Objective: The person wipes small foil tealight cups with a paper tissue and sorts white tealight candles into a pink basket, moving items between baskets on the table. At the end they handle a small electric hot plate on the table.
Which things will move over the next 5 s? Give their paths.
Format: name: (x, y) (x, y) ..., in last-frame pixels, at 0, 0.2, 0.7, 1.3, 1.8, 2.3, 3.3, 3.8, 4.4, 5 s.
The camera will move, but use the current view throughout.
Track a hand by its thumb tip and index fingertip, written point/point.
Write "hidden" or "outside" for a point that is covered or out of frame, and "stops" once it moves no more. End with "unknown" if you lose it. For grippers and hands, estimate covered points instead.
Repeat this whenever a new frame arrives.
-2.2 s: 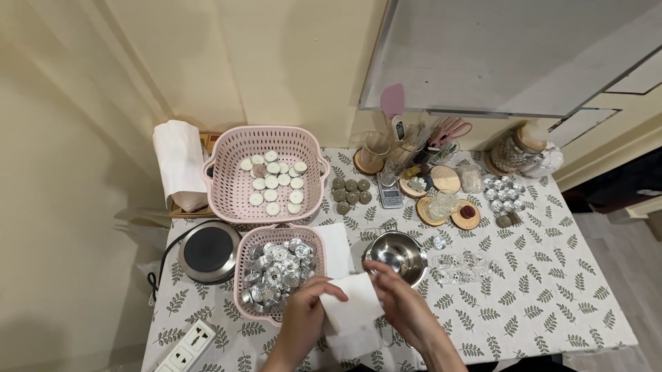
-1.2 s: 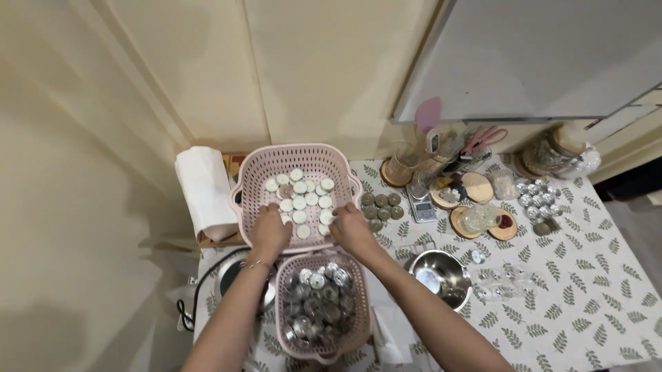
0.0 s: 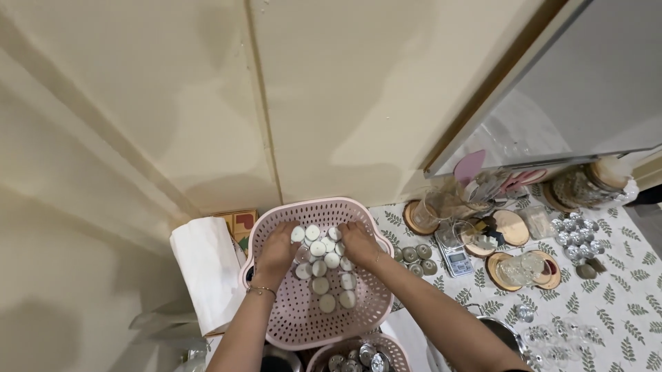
white tealight candle: (327, 303) (327, 303) (327, 303) (327, 303) (327, 303) (327, 303) (327, 303) (323, 303) (320, 219) (321, 221)
white tealight candle: (348, 299) (348, 299) (348, 299) (341, 289) (343, 248) (329, 225) hidden hidden hidden hidden
white tealight candle: (297, 235) (287, 240) (280, 244) stops
left hand: (298, 244)/(298, 224) (294, 239)/(284, 225) (303, 267)/(304, 250) (294, 287)/(293, 271) (279, 249)/(276, 228) (298, 265)/(298, 242) (296, 263)/(292, 232) (296, 257)/(294, 242) (297, 263)/(294, 256) (294, 266)/(293, 259)
right hand: (349, 250)/(341, 227) (344, 242)/(339, 220) (348, 270)/(355, 260) (339, 285)/(356, 257) (339, 261)/(353, 252) (331, 232)/(338, 219) (337, 239)/(329, 221) (315, 305)/(332, 284) (318, 238)/(315, 222) (319, 253)/(328, 238)

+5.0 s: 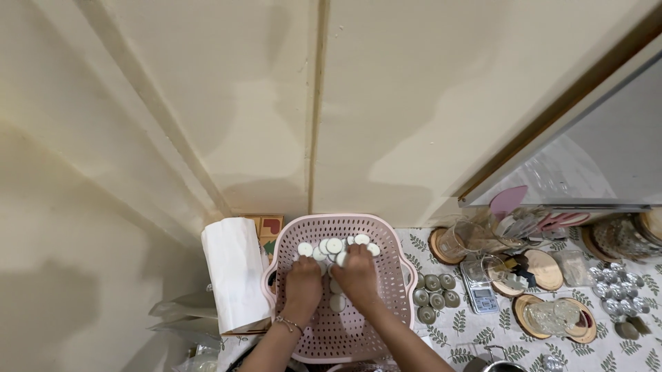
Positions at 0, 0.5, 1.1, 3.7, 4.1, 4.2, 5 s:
small pink basket of foil cups: (364, 369) (364, 369) (364, 369) (364, 369) outside outside outside
white tealight candle: (337, 303) (336, 299) (326, 290) hidden hidden hidden hidden
left hand: (311, 276)/(310, 268) (312, 275)/(311, 268) (312, 274)/(310, 268) (350, 298)/(340, 249) (321, 327)/(309, 294) (311, 327)/(309, 304) (312, 333)/(309, 307)
right hand: (338, 266)/(349, 252) (334, 296)/(347, 281) (331, 306)/(332, 276) unknown

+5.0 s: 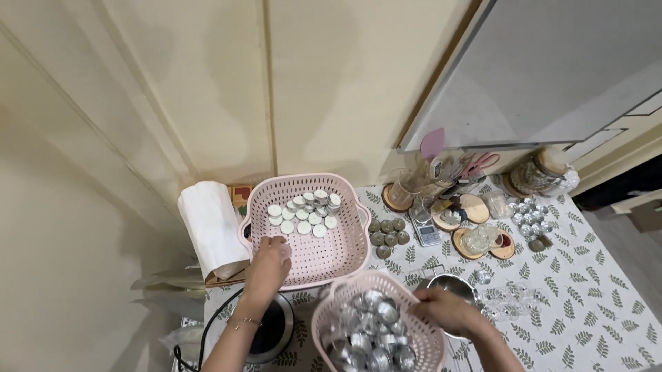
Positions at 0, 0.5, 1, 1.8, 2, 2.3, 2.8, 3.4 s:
small pink basket of foil cups: (376, 331) (309, 226) (296, 233) (296, 228) stops
pink tealight candle: (284, 249) (240, 253) (251, 247) (368, 262) (391, 255) (401, 248) (393, 242) (393, 242)
round electric hot plate: (265, 327) (265, 327) (265, 327) (265, 327) (265, 327) (265, 327) (265, 327) (282, 316)
left hand: (286, 259)/(282, 240) (253, 256)/(237, 240) (262, 259)/(252, 240) (359, 291)/(356, 255) (382, 289)/(369, 250) (332, 291)/(325, 278) (201, 337)/(205, 332) (216, 334)/(255, 319)
right hand: (412, 309)/(403, 306) (349, 231)/(348, 218) (334, 228)/(335, 222) (358, 289)/(364, 262) (381, 267)/(392, 254) (392, 248)/(405, 249) (332, 281)/(329, 280) (314, 294)/(302, 286)

